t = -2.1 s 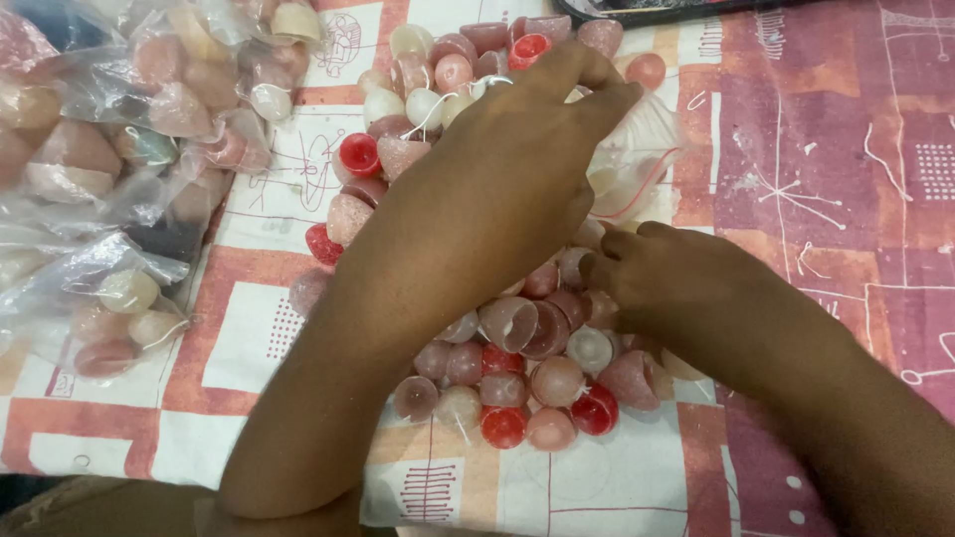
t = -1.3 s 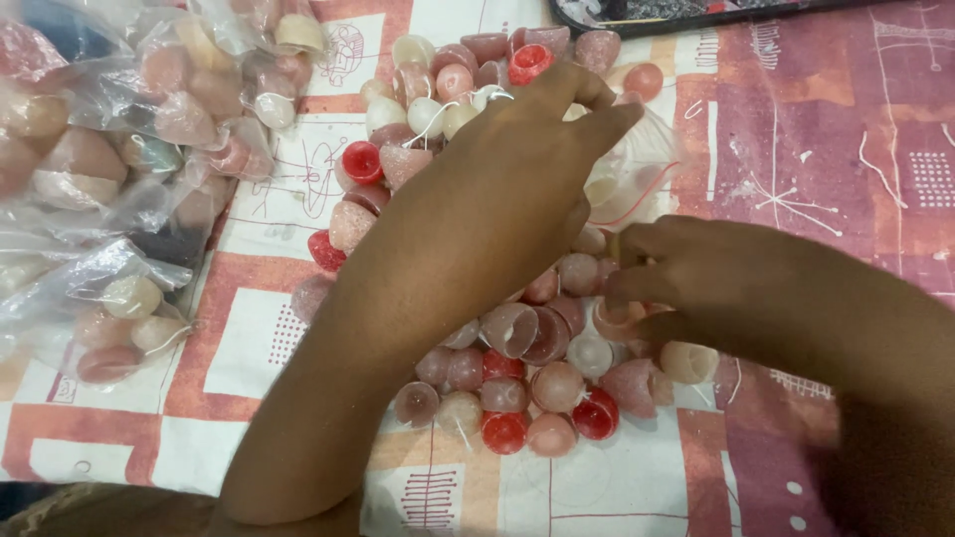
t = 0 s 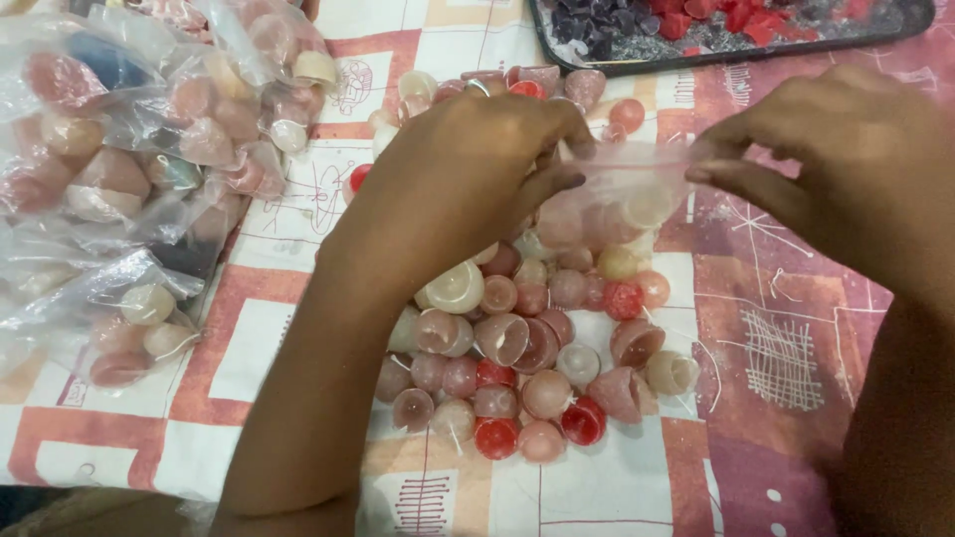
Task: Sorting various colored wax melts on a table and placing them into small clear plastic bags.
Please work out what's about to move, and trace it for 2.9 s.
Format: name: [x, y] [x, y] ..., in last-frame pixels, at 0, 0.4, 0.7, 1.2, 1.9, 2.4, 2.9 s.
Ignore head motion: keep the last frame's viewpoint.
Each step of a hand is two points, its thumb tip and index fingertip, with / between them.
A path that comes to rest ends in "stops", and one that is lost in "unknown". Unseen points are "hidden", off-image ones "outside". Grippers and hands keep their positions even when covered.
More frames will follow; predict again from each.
clear zip bag with red seal line: [615, 197] [608, 206] [600, 188] [613, 219] [616, 251] [617, 248] [619, 256]
left hand: [576, 176]/[564, 149] [533, 182]/[515, 175] [556, 148]/[543, 123] [561, 177]/[586, 156] [590, 251]/[581, 232] [581, 221]/[602, 195] [594, 224]/[611, 217]
right hand: [704, 175]/[707, 133] [648, 177]/[671, 155] [664, 158]/[679, 130] [656, 210]/[650, 174] [647, 259]/[656, 230] [637, 272]/[645, 214] [643, 244]/[668, 224]

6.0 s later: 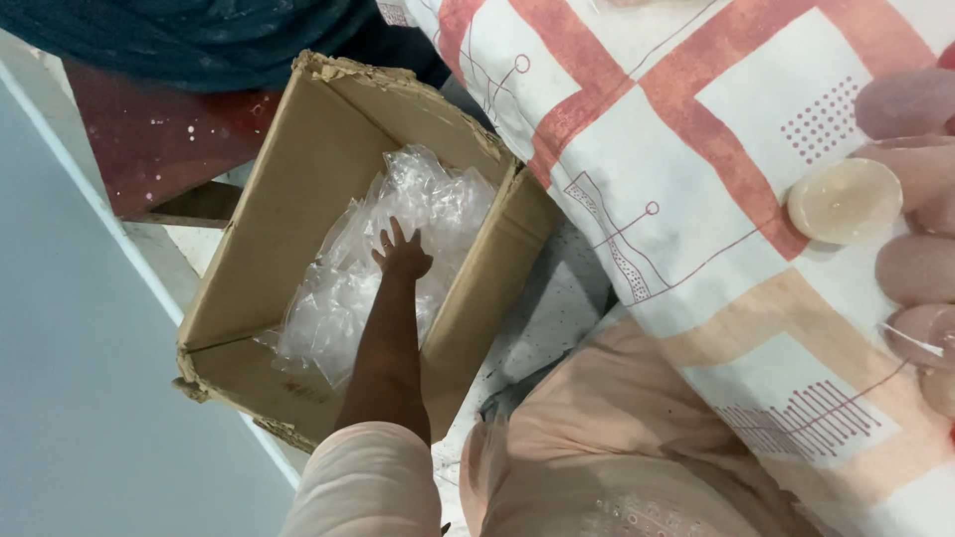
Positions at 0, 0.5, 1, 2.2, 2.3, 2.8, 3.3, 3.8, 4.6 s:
clear plastic zip bag: hidden [381, 222] outside outside outside outside outside outside outside
left hand: [430, 257]/[421, 230] [351, 235]/[341, 220] outside outside outside outside outside outside outside

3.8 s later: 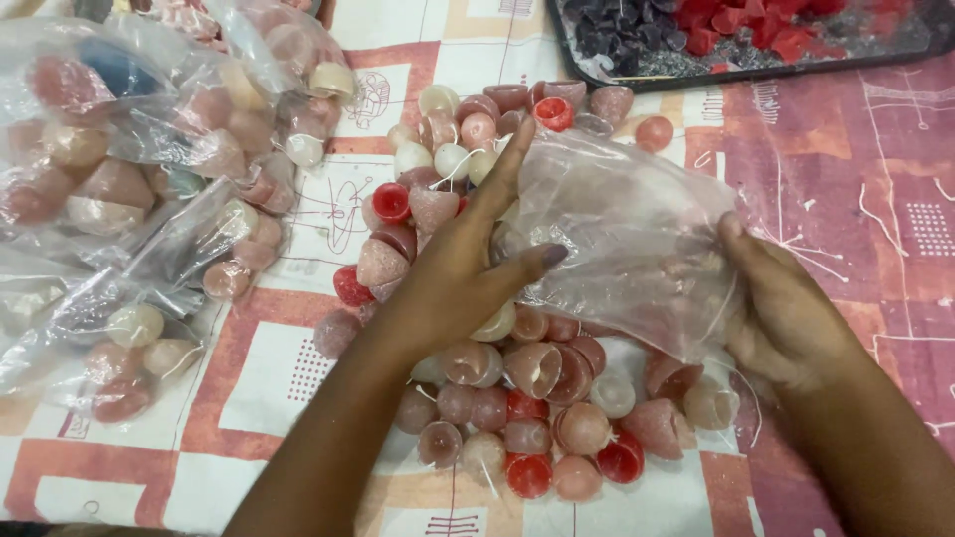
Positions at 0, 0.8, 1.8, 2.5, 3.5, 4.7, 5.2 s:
clear plastic zip bag: [624, 239] [610, 189] [607, 171] [631, 248] [678, 252] [650, 244] [623, 221]
dusty pink wax melt: [610, 104] [610, 104] [610, 104] [610, 104] [609, 103] [718, 244] [653, 210]
left hand: [559, 255]/[525, 119] [645, 322]/[674, 269] [627, 319]/[652, 270] [679, 421]/[724, 359] [578, 263]/[629, 214] [546, 266]/[637, 169] [549, 263]/[620, 145]
right hand: [757, 214]/[710, 230] [776, 262]/[674, 215] [645, 338]/[628, 297] [611, 342]/[608, 264] [633, 107]/[628, 73] [761, 269]/[753, 169] [652, 236]/[625, 192]

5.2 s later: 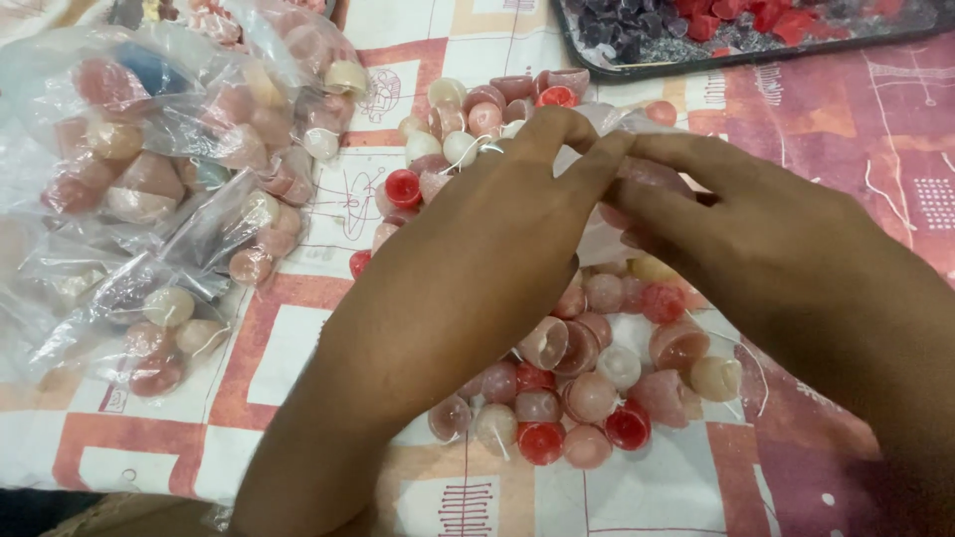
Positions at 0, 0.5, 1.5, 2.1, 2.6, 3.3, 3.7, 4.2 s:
clear plastic zip bag: [619, 201] [643, 232] [637, 237] [633, 239] [640, 240] [615, 219] [593, 217] [635, 286]
mauve wax melt: [564, 82] [564, 82] [573, 83] [568, 84] [567, 74] [784, 44] [590, 212] hidden
left hand: [550, 244]/[614, 128] [517, 271]/[595, 158] [526, 312]/[590, 198] [527, 314]/[588, 187] [523, 297]/[590, 191] [508, 281]/[566, 154] [528, 265]/[577, 148] [540, 363]/[614, 234]
right hand: [651, 217]/[624, 176] [737, 69]/[716, 66] [587, 97]/[586, 74] [576, 93]/[577, 72] [565, 73]/[580, 63] outside/[749, 1] [612, 252]/[587, 217] [715, 98]/[702, 76]

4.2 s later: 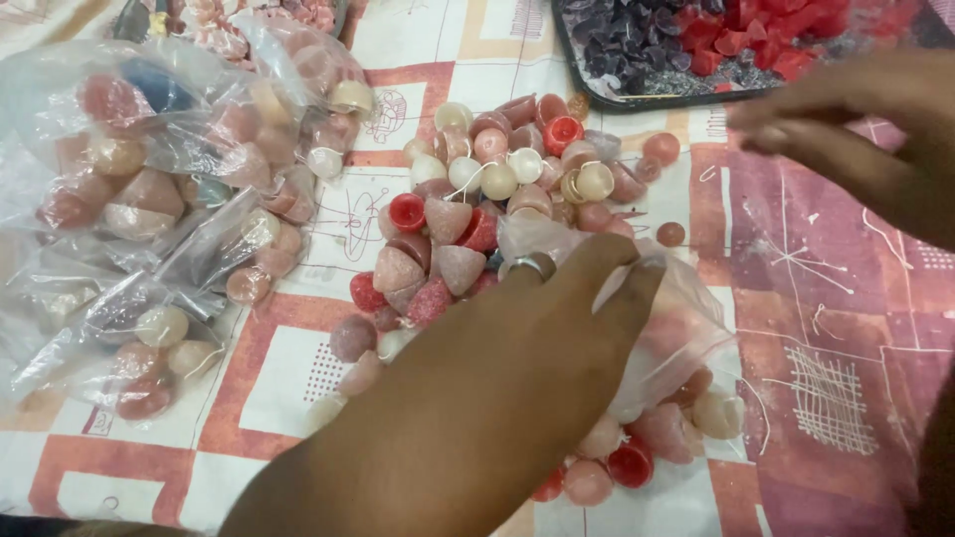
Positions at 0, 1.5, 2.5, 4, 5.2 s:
clear plastic zip bag: [657, 321] [673, 288] [683, 361] [694, 229] [661, 280]
left hand: [558, 395]/[637, 268] [577, 328]/[667, 240] [584, 431]/[640, 305] [628, 217]/[607, 188] [642, 272]/[619, 248]
right hand: [727, 132]/[714, 109] [757, 301]/[725, 270] [783, 267]/[736, 173] [794, 210]/[811, 179] [731, 274]/[734, 251]

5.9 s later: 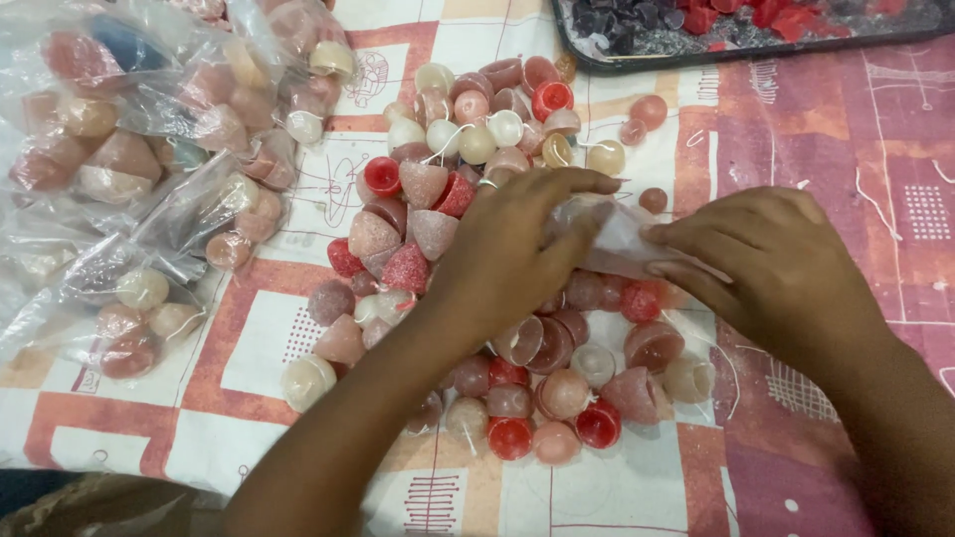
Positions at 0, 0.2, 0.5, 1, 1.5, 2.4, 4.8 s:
clear plastic zip bag: [615, 242] [626, 242] [631, 241] [455, 75] [164, 146] [129, 184] hidden
left hand: [597, 212]/[606, 185] [609, 260]/[615, 226] [611, 263]/[615, 242] [355, 96]/[351, 90] [96, 140]/[91, 157] [160, 208]/[131, 175] [293, 470]/[279, 464]
right hand: [661, 284]/[659, 243] [657, 281]/[652, 250] [664, 278]/[655, 253] [763, 203]/[801, 132] [668, 249]/[654, 207] [661, 264]/[645, 226] unknown

